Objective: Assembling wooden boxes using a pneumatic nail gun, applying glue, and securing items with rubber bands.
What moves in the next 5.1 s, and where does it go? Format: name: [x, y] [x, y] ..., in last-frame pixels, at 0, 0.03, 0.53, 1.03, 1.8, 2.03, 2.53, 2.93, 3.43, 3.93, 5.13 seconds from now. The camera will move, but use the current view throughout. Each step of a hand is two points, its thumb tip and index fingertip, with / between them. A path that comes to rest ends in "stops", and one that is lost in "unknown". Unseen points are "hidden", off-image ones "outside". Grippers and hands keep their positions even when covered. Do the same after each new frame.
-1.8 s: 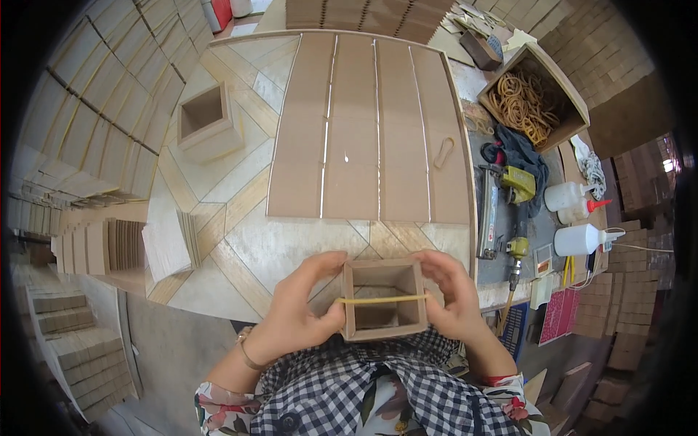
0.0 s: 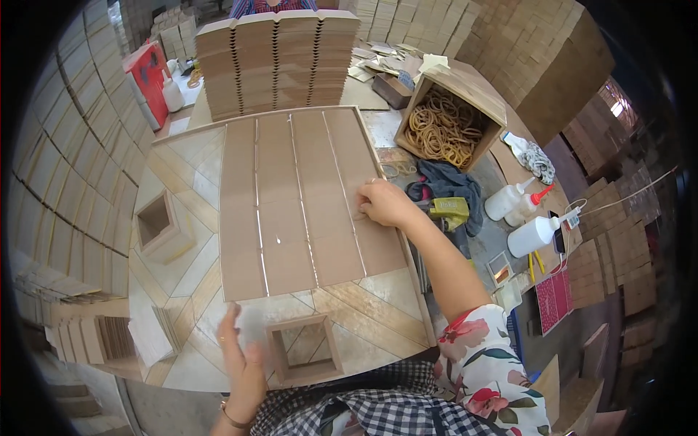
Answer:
small wooden box frame: [303, 349] [303, 349] [303, 349] [303, 349] [303, 349] [303, 349] [303, 349] [311, 342] [309, 351] [303, 353] [174, 276]
tan rubber band: [399, 169] [399, 169] [392, 165] [352, 218] [308, 305] [302, 323] [311, 385] [314, 361] [298, 321] hidden hidden
left hand: [255, 341]/[235, 311] [249, 338]/[228, 306] [263, 322]/[254, 295] [347, 249]/[322, 201] [318, 312]/[316, 308] [313, 322]/[305, 318] [255, 364]/[234, 349] [282, 365]/[266, 307] [276, 338]/[285, 322] [304, 389]/[271, 324] [215, 379]/[152, 367]
right hand: [366, 203]/[364, 198] [365, 204]/[363, 200] [394, 175]/[399, 169] [357, 197]/[361, 193] [332, 298]/[325, 263] [321, 328]/[317, 300] [372, 361]/[371, 356] [361, 338]/[339, 303] [346, 316]/[330, 309] [344, 332]/[326, 298] [203, 298]/[194, 223]

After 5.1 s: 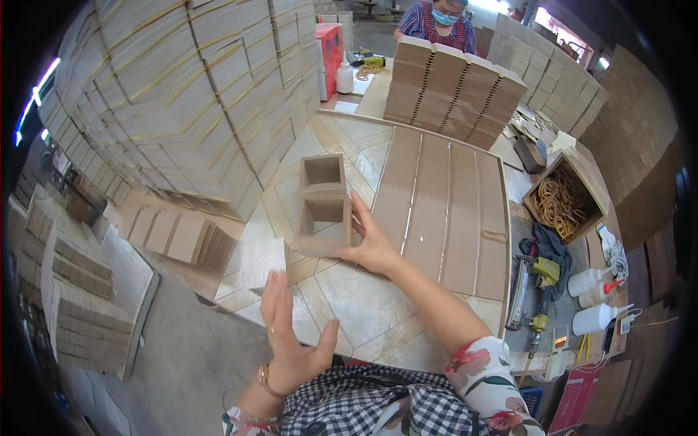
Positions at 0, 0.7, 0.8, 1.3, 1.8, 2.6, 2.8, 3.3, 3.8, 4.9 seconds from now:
small wooden box frame: [325, 223] [325, 173] stops
four-panel folding wooden box frame: [438, 263] [438, 263] [438, 263] [436, 262] [440, 296] [433, 297] [435, 296] [425, 302] [434, 291] [426, 323]
left hand: [328, 322]/[288, 283] [382, 281]/[400, 255] [383, 278]/[397, 254] [397, 281]/[390, 272] [387, 292]/[384, 285] [414, 342]/[407, 299] [405, 332]/[401, 300] [395, 330]/[393, 298] [415, 307]/[409, 297] [395, 296]/[406, 288]
right hand: [334, 254]/[356, 191] [458, 298]/[445, 300] [465, 287]/[447, 290] [453, 266]/[446, 263] [445, 313]/[448, 302] [434, 333]/[443, 297] [445, 328]/[452, 299] [555, 236]/[558, 233] [425, 299]/[428, 290] [456, 307]/[446, 300]

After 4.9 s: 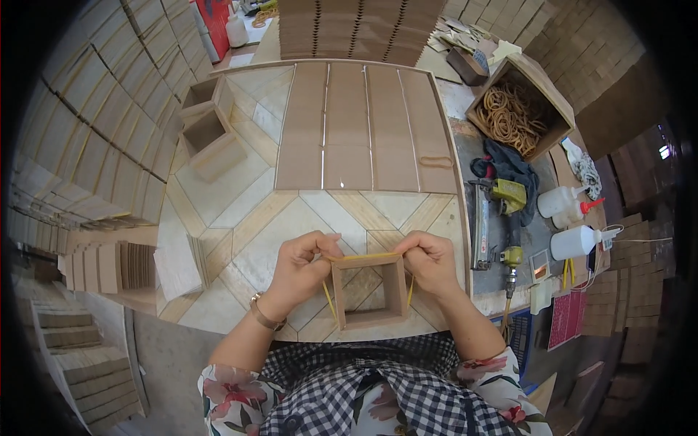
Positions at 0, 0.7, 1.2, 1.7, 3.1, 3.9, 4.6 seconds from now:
four-panel folding wooden box frame: [370, 291] [360, 310] [359, 299] [347, 279] [375, 273] [363, 272] [366, 279]
yellow rubber band: [368, 257] [357, 302] [361, 267] hidden hidden hidden hidden
tan rubber band: hidden hidden hidden [509, 130] [383, 270] [367, 301] [363, 248]
left hand: [329, 263]/[338, 252] [335, 367]/[321, 283] [338, 321]/[332, 261] [320, 250]/[322, 241] [384, 285]/[378, 264] [323, 308]/[330, 238] [318, 254]/[334, 251]
right hand: [407, 258]/[392, 253] [372, 310]/[373, 270] [509, 139]/[513, 140] [512, 128]/[512, 129] [400, 275]/[412, 266] [411, 288]/[393, 229] [402, 237]/[394, 239]

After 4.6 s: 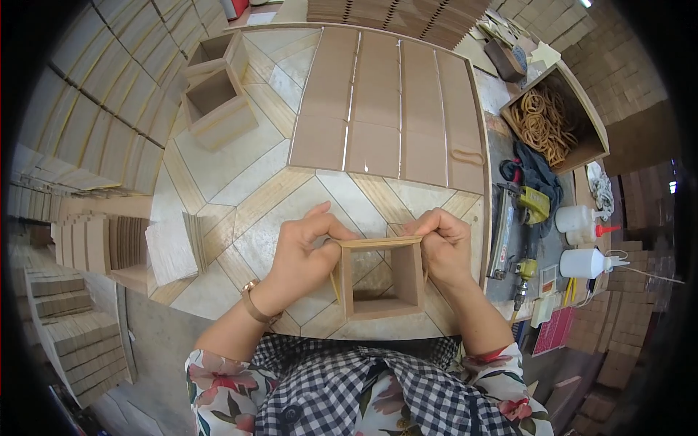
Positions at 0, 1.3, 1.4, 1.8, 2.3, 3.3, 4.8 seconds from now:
four-panel folding wooden box frame: [381, 278] [377, 304] [361, 290] [205, 160] stops
four-panel folding wooden box frame: [389, 153] [389, 153] [389, 153] [389, 153] [395, 142] [406, 267] [380, 277]
left hand: [330, 244]/[348, 242] [328, 311]/[318, 248] [319, 345]/[288, 281] [311, 232]/[308, 211] [298, 147]/[306, 145] [357, 274]/[351, 253] [361, 315]/[358, 286]
right hand: [421, 233]/[414, 235] [398, 346]/[414, 255] [369, 322]/[395, 243] [300, 181]/[316, 137] [448, 165]/[431, 167] [427, 290]/[430, 276] [530, 150]/[533, 143]

